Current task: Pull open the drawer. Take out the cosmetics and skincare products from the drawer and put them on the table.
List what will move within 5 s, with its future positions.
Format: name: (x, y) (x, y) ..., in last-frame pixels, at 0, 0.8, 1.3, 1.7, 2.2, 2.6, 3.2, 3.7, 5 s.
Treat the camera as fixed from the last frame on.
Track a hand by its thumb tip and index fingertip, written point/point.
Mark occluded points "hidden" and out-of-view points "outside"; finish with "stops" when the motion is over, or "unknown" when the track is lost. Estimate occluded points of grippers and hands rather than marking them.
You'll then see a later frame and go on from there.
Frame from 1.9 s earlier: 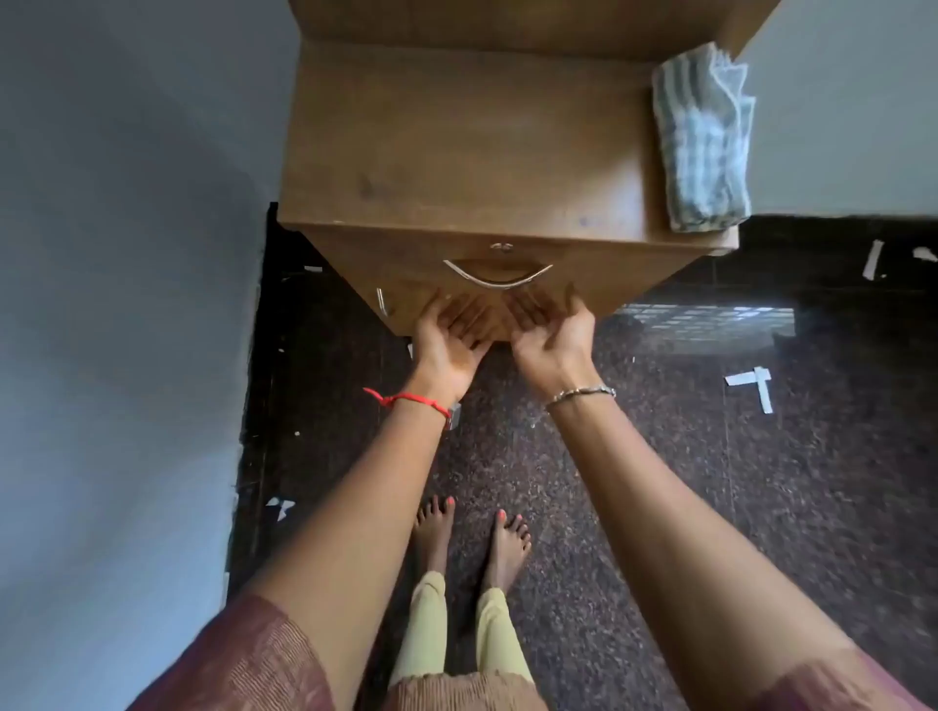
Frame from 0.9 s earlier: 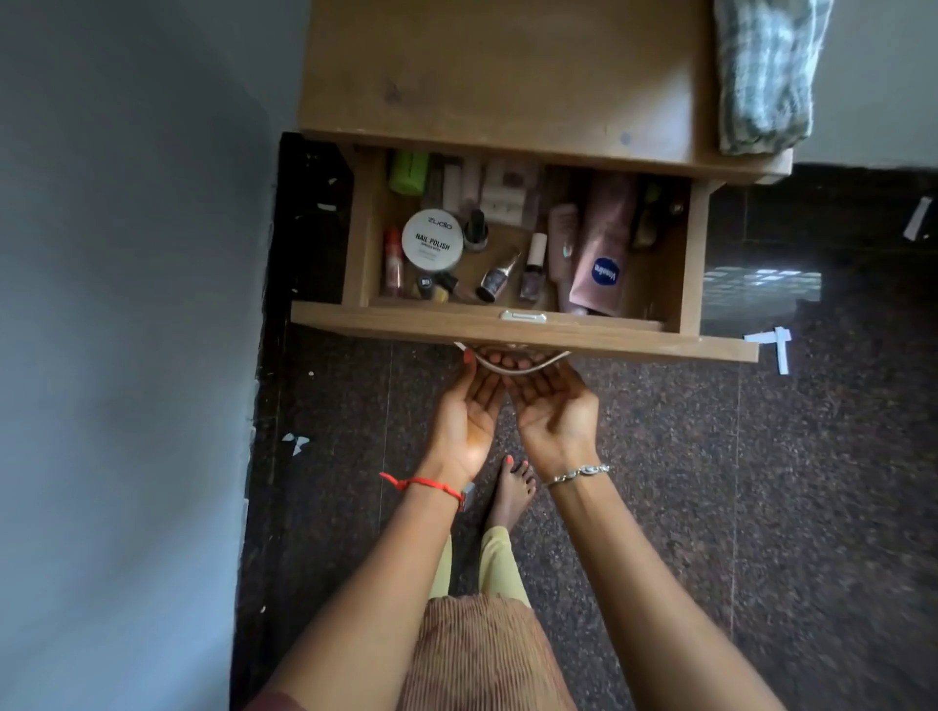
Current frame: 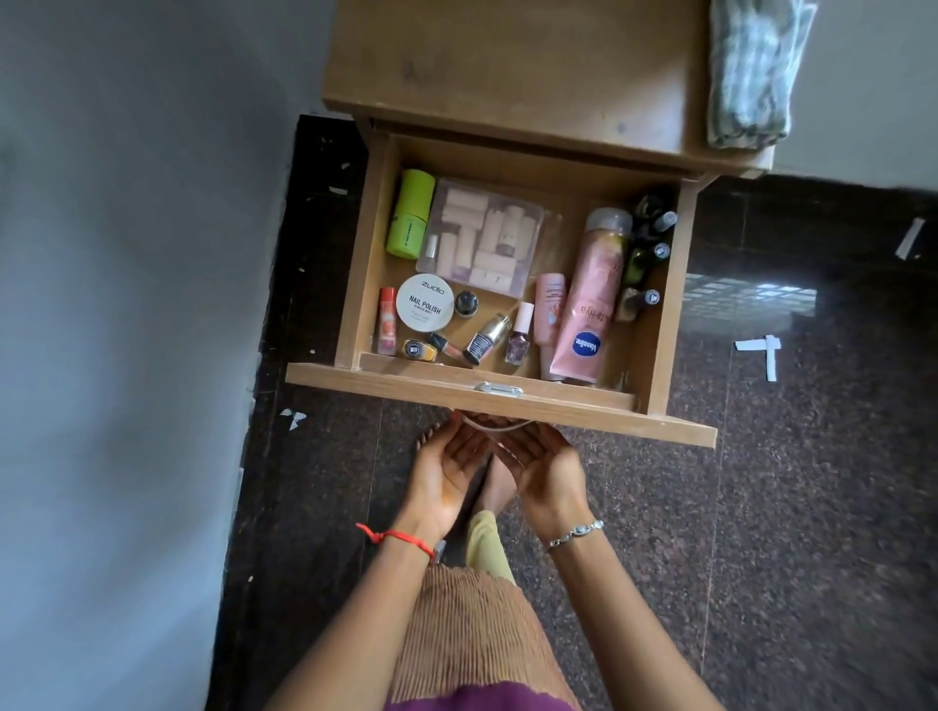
pink Vaseline lotion tube: (592, 298) (592, 298) (591, 291) (548, 252) (513, 162) (546, 31) (553, 21) stops
clear plastic box of lipsticks: (484, 239) (484, 239) (484, 239) (484, 239) (484, 239) (484, 239) (484, 239) (499, 217) outside
left hand: (463, 418)/(478, 412) (581, 266)/(575, 247) (607, 278)/(578, 252) (558, 230)/(539, 199) (501, 152)/(498, 127) (527, 37)/(520, 12) (442, 94)/(445, 78) (477, 224)/(461, 204) (428, 66)/outside
right hand: (528, 425)/(508, 413) (600, 322)/(592, 335) (570, 317)/(579, 328) (539, 272)/(544, 287) (498, 195)/(516, 196) (549, 65)/(573, 50) (599, 155)/(593, 146) (512, 234)/(520, 240) outside

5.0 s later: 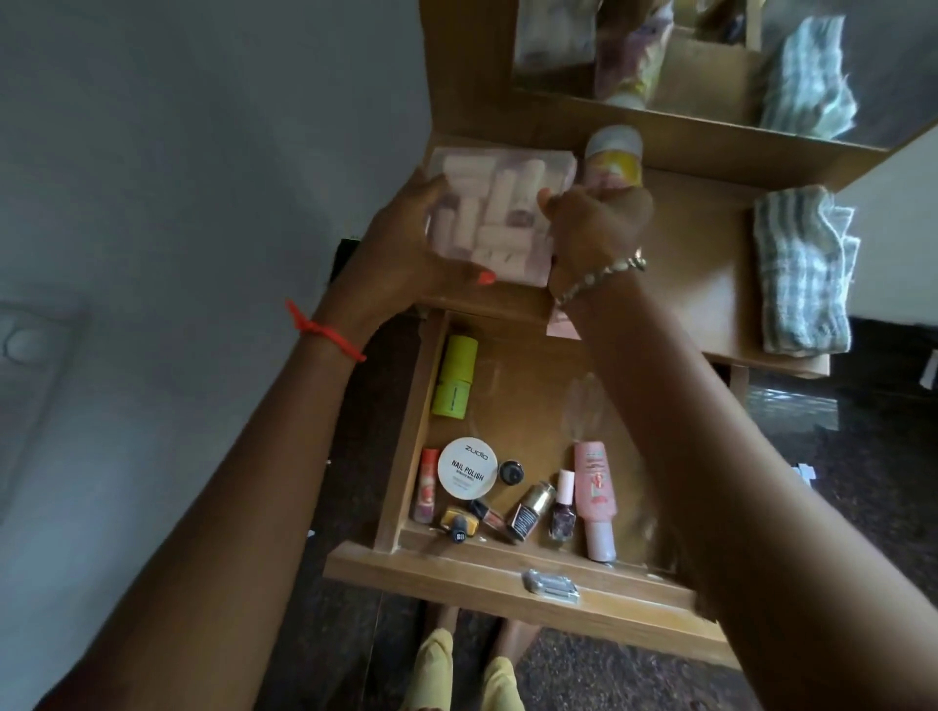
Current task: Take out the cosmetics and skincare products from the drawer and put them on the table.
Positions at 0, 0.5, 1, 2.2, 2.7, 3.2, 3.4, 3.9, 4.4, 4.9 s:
clear plastic box of lipsticks: (495, 214) (497, 181) stops
lime green bottle: (456, 377) (456, 377) (456, 377) (488, 323) (437, 231) stops
round white jar: (467, 468) (467, 468) (467, 468) (467, 468) (467, 468) (483, 469) (480, 467) (484, 437) (512, 291) (516, 274)
left hand: (498, 283)/(464, 182) (482, 227)/(444, 153) (472, 295)/(454, 243) (395, 328)/(414, 309) (451, 397)/(472, 385) (461, 452)/(473, 430) (461, 457)/(472, 433) (447, 417)/(470, 373) (443, 411)/(478, 381) (462, 439)/(486, 408)
right hand: (535, 196)/(557, 190) (539, 191)/(557, 174) (517, 314)/(501, 283) (464, 359)/(494, 325) (437, 272)/(458, 242) (482, 470)/(488, 438) (473, 468)/(488, 442) (478, 438)/(488, 413) (526, 332)/(521, 325) (507, 431)/(497, 407)

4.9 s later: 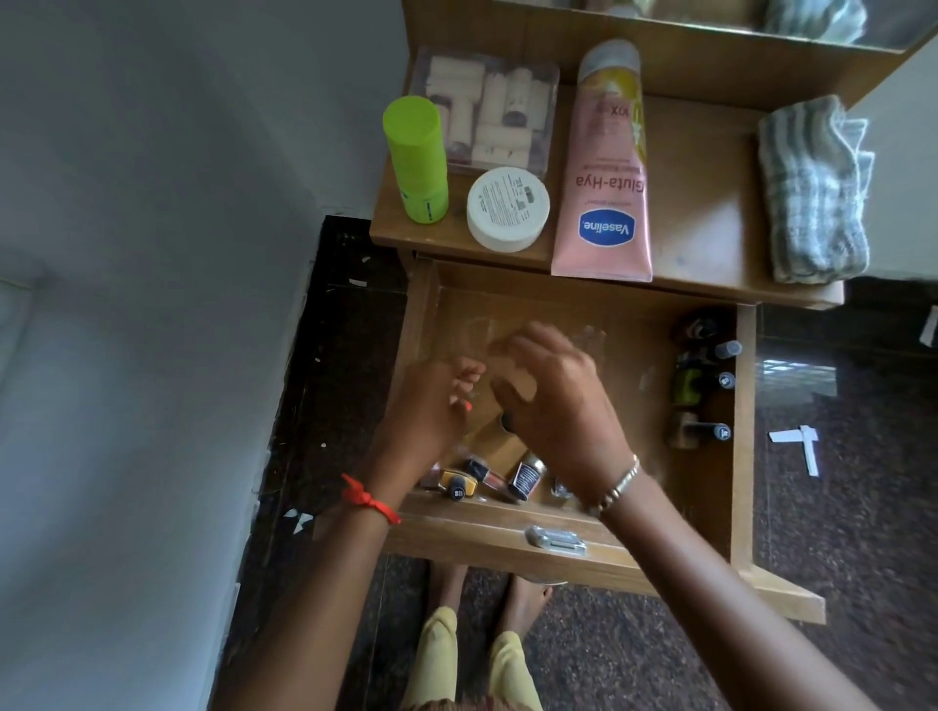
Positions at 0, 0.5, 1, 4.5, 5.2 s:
pale nail polish with black cap: (509, 422) (520, 409) (710, 123) (654, 82) (654, 82)
dark nail polish with gold cap: (526, 475) (526, 475) (526, 475) (526, 475) (556, 445)
purple nail polish with white cap: (560, 490) (560, 490) (560, 490) (560, 490) (570, 451)
left hand: (456, 396)/(480, 363) (496, 410)/(519, 384) (507, 375)/(530, 355) (537, 465)/(523, 444) (556, 448)/(560, 428)
right hand: (503, 377)/(492, 353) (528, 418)/(517, 400) (688, 128)/(697, 119) (630, 362)/(637, 349) (550, 459)/(561, 465)

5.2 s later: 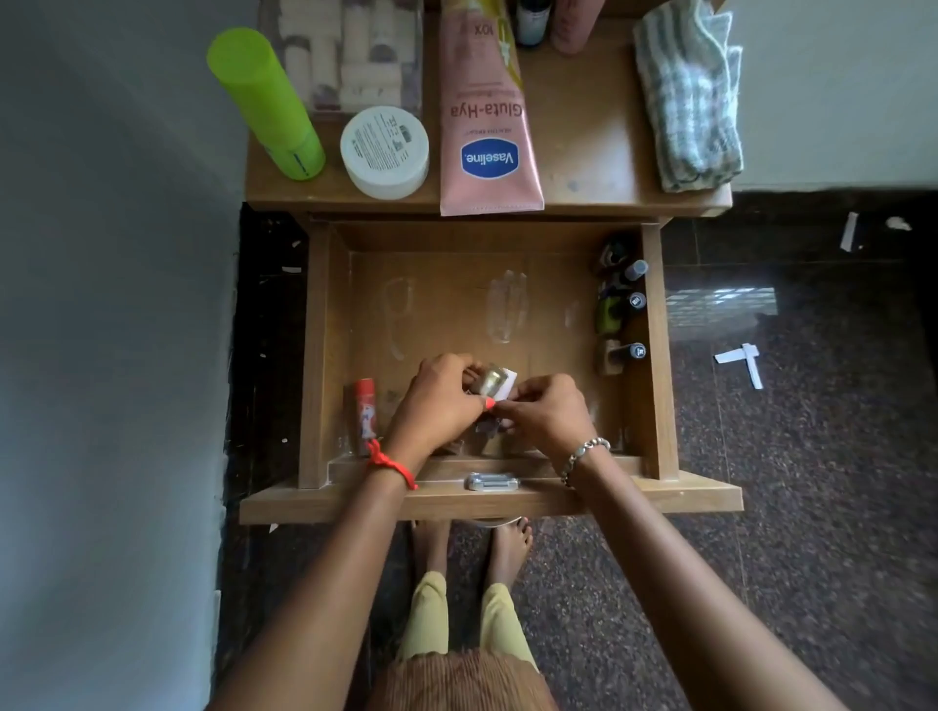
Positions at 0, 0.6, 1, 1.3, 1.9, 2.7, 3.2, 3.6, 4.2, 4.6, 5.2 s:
dark nail polish with gold cap: (488, 393) (538, 262) (570, 48) (561, 27) (548, 28) stops
purple nail polish with white cap: (503, 396) (609, 217) (606, 38) (599, 27) (580, 24) stops
yellow nail polish with black cap: hidden (402, 445) (402, 445) (402, 445) (402, 445) (402, 445) (402, 445) (398, 449) (435, 406) (484, 309) (556, 46)
peach lip gloss with square black cap: hidden (436, 436) (436, 436) (436, 436) (436, 436) (436, 436) (436, 436) (420, 434) (478, 360) (529, 295) (593, 51)
left hand: (488, 396)/(491, 376) (541, 308)/(553, 243) (562, 62)/(574, 22) (553, 41)/outside (532, 37)/outside (523, 58)/outside (397, 401)/(414, 392) (379, 426)/(390, 416) (421, 415)/(436, 397) (508, 335)/(493, 307) (564, 64)/(548, 52)
right hand: (485, 408)/(497, 412) (586, 229)/(600, 206) (612, 69)/(611, 58) (600, 51)/(607, 33) (568, 51)/(570, 47) (608, 122)/(593, 98) (428, 424)/(432, 392) (418, 436)/(427, 417) (448, 414)/(455, 418) (510, 315)/(520, 289) (602, 63)/(596, 50)

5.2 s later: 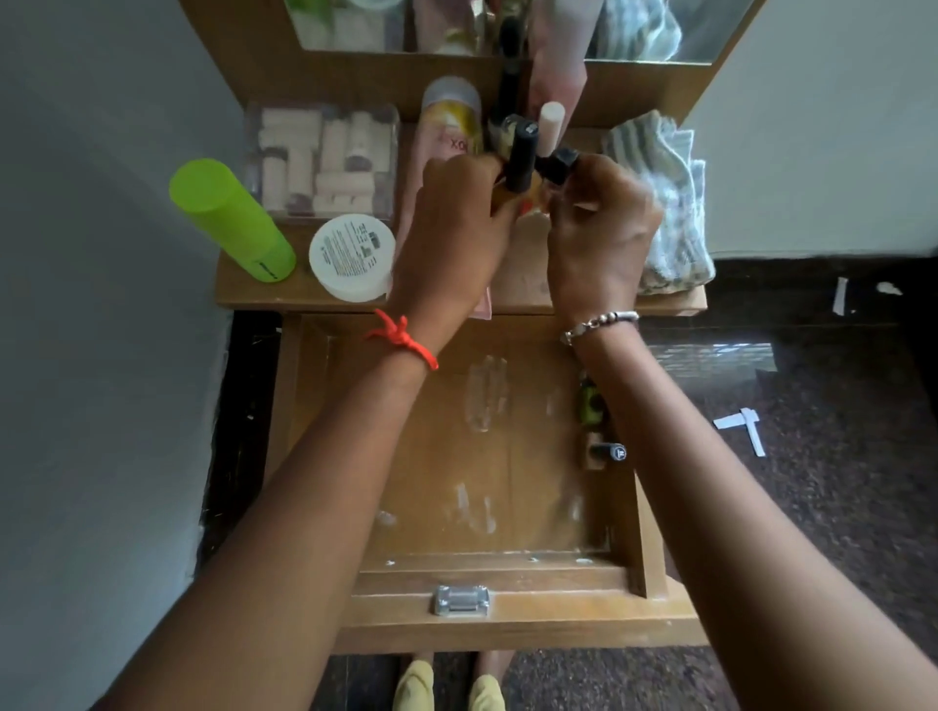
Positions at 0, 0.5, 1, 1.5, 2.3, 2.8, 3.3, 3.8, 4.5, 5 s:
peach lip gloss with square black cap: (555, 170) (551, 184) (562, 184) (556, 183) (574, 205) (551, 176) (553, 181) (549, 190) stops
left hand: (528, 181)/(514, 167) (530, 176)/(500, 186) (541, 179)/(501, 171) (530, 195)/(487, 191) (505, 213)/(488, 177) (488, 224)/(484, 181) (485, 234)/(485, 188) (394, 341)/(395, 338) (325, 484)/(329, 479) (338, 462)/(334, 447)
right hand: (566, 179)/(560, 166) (561, 191)/(561, 168) (568, 193)/(557, 200) (560, 192)/(556, 208) (564, 199)/(574, 199) (548, 178)/(557, 188) (540, 195)/(556, 202) (529, 287)/(533, 259) (340, 520)/(331, 532) (322, 502)/(311, 511)

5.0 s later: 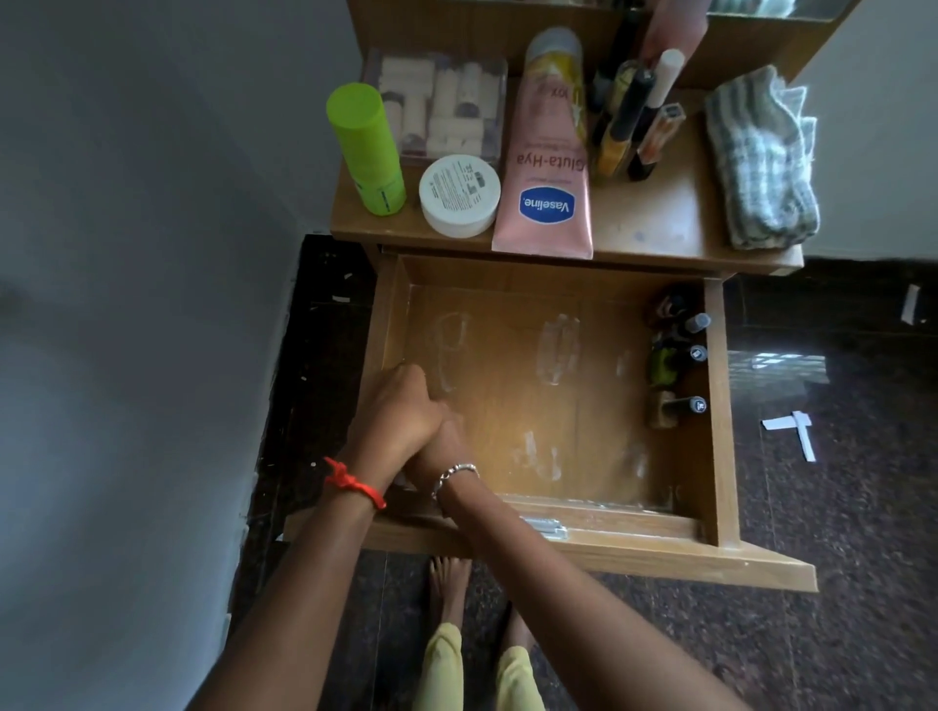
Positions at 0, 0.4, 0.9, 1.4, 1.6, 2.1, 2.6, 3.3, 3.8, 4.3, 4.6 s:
pink lip balm with red cap: hidden (489, 341) (638, 211) (618, 151) (618, 158) (629, 152) stops
dark nail polish with wide black cap: (668, 308) (668, 308) (668, 308) (668, 308) (668, 308) (668, 308) (680, 306) (678, 266) (662, 190) (653, 185) (651, 185)
dark blue nail polish with silver-topped cap: (686, 327) (686, 327) (686, 327) (686, 327) (686, 327) (686, 327) (697, 328) (696, 294) (689, 196) (675, 179) (674, 182)
left hand: (425, 393)/(417, 383) (469, 357)/(489, 316) (560, 312)/(564, 275) (554, 351)/(572, 323) (550, 352)/(571, 329) (607, 357)/(622, 317) (654, 324)/(682, 283) (664, 280)/(669, 244) (648, 207)/(643, 150) (641, 203)/(637, 150) (633, 213)/(636, 148)
right hand: (403, 433)/(393, 439) (486, 350)/(489, 312) (612, 240)/(615, 223) (611, 164)/(622, 159) (608, 190)/(618, 175) (735, 330)/(739, 304) (690, 326)/(704, 319) (710, 277)/(716, 253) (710, 175)/(715, 142) (681, 168)/(685, 154) (671, 174)/(679, 160)

